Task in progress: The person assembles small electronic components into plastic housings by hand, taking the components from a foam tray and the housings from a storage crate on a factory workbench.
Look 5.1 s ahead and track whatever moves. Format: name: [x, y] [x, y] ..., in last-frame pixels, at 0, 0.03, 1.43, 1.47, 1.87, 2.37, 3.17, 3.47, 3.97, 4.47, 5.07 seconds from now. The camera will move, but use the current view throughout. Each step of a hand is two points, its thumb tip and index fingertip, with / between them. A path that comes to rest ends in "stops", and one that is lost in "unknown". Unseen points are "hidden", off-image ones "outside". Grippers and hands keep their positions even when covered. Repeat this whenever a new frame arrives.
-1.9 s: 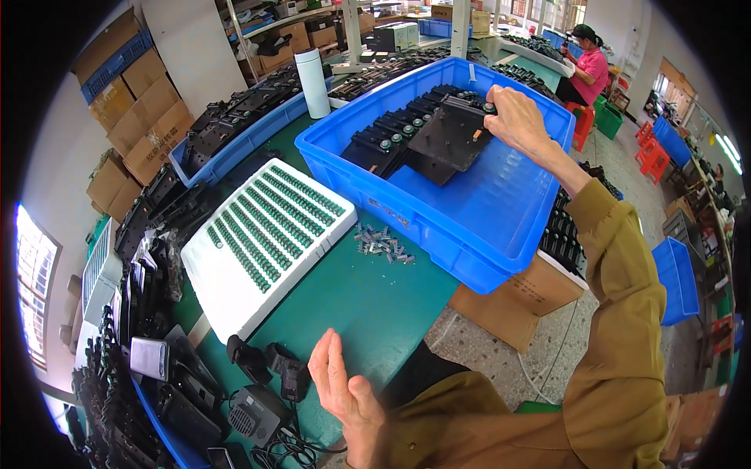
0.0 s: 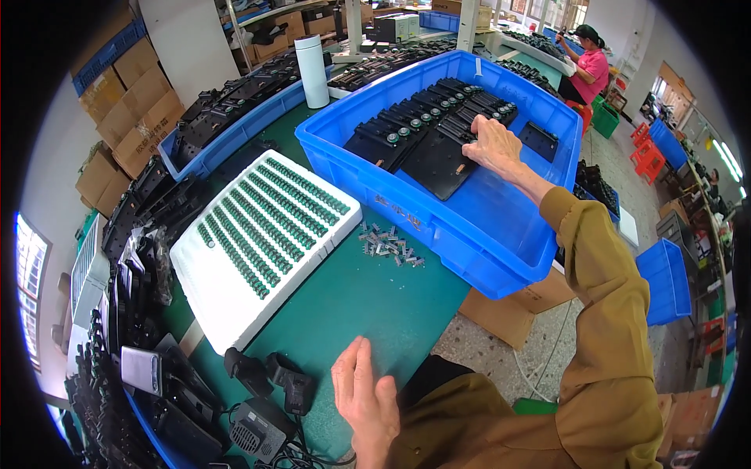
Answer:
left hand: [391, 374]/[364, 343] [391, 374]/[364, 343] [394, 369]/[364, 340] [394, 369]/[365, 340] [391, 369]/[364, 341] [393, 368]/[366, 340] [392, 367]/[365, 338] [377, 371]/[358, 351] stops
right hand: [470, 149]/[477, 131] [471, 149]/[476, 132] [454, 132]/[454, 131] [456, 131]/[454, 130] [457, 141]/[458, 144] [452, 153]/[450, 152] [455, 153]/[466, 143] [449, 154]/[457, 137] [453, 160]/[453, 156] [451, 162]/[460, 156] [460, 161]/[460, 155]

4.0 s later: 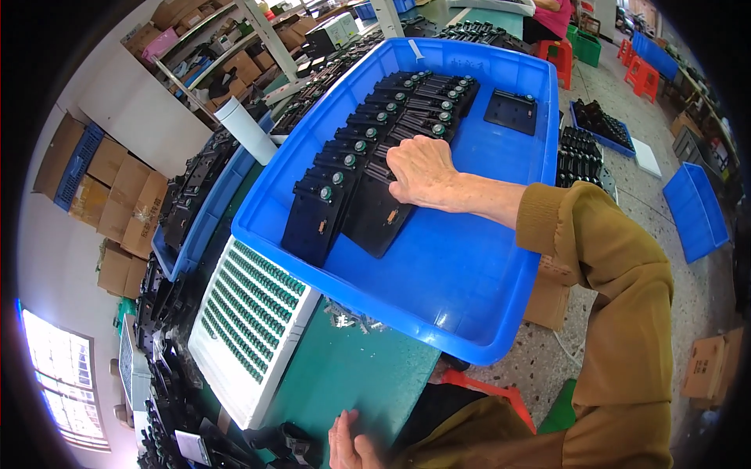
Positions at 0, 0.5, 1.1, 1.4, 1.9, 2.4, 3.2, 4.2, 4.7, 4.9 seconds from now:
black plastic housing plate: hidden hidden hidden hidden hidden hidden [210, 256] [210, 256] [226, 240] [226, 237]
right hand: [408, 184]/[407, 178] [405, 187]/[414, 176] [416, 182]/[415, 173] [415, 178]/[414, 170] [412, 171]/[409, 153] [397, 149]/[404, 132] [230, 320]/[228, 301] [237, 209]/[236, 201] [255, 206]/[265, 196] [253, 206]/[262, 198]

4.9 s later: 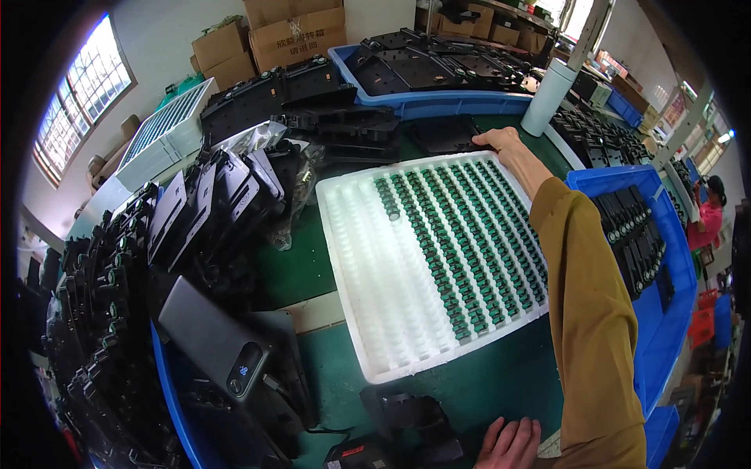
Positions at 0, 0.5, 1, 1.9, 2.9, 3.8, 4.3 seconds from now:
black plastic housing plate: [445, 135] [462, 130] [599, 227] [514, 432] [541, 414] [520, 416] [500, 395]
left hand: [532, 452]/[536, 424] [531, 452]/[537, 425] [520, 438]/[528, 411] [487, 463]/[479, 450] outside/[506, 459] [508, 466]/[509, 455] [501, 462]/[510, 449]
right hand: [471, 138]/[480, 141] [489, 121]/[498, 120] [590, 137]/[579, 127] [576, 436]/[561, 388] [569, 394]/[565, 362] [545, 393]/[544, 364] [513, 364]/[505, 345]

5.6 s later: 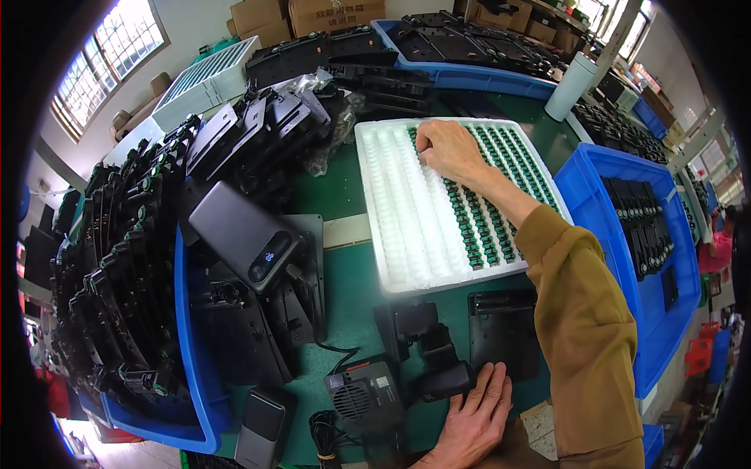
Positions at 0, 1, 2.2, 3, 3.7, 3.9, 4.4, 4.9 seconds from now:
right hand: [424, 156]/[427, 150] [523, 291]/[519, 281] [520, 301]/[524, 292] [520, 301]/[520, 289] [522, 298]/[523, 287] [521, 298]/[521, 288] [531, 298]/[527, 287] [547, 299]/[547, 285]

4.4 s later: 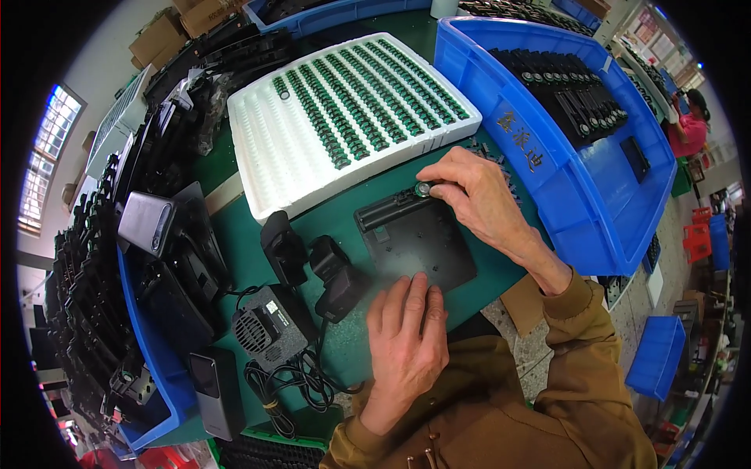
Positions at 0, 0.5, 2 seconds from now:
right hand: [438, 186]/[429, 176] [457, 181]/[449, 167] [504, 212]/[500, 205]

